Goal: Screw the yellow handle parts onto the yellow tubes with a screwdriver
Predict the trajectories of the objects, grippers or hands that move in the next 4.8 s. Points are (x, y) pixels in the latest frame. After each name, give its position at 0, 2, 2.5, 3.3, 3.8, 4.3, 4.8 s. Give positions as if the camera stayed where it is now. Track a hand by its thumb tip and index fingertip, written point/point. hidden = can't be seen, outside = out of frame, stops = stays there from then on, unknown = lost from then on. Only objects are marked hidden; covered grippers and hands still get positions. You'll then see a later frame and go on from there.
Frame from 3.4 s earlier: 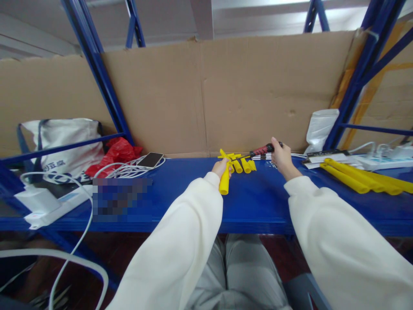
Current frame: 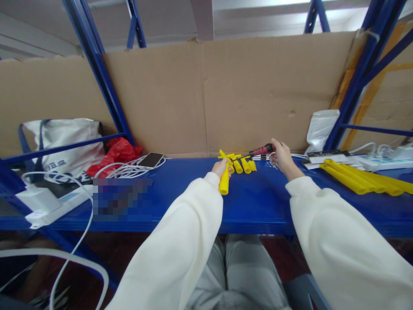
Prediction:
red and black screwdriver: (260, 151) (258, 155) (239, 176) (242, 176) stops
left hand: (229, 159)/(230, 162) (230, 158)/(233, 161) (233, 157)/(235, 162) (240, 162)/(243, 166) stops
right hand: (268, 138)/(272, 144) (262, 144)/(265, 148) (244, 176)/(248, 173) (243, 162)/(246, 164) (245, 163)/(246, 165) (269, 161)/(266, 162) (275, 165)/(272, 166)

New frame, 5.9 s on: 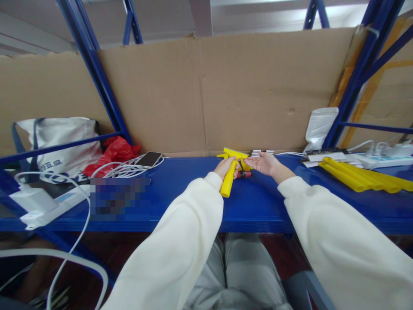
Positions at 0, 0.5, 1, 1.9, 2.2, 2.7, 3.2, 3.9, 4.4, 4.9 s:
red and black screwdriver: (241, 174) (241, 174) (241, 174) (239, 175) (238, 173) (250, 158) (261, 146) stops
left hand: (236, 154)/(242, 159) (234, 157)/(240, 158) (234, 158)/(239, 159) (232, 162)/(223, 154) (227, 160)/(218, 153) (224, 159)/(213, 153) (228, 163)/(220, 155) (235, 165)/(225, 156) stops
right hand: (257, 152)/(246, 153) (275, 152)/(266, 151) (272, 151)/(264, 152) (244, 180)/(249, 178) (243, 175)/(248, 175) (255, 143)/(259, 149) (276, 133)/(273, 140) (273, 131)/(273, 142) (273, 131)/(272, 141) unknown

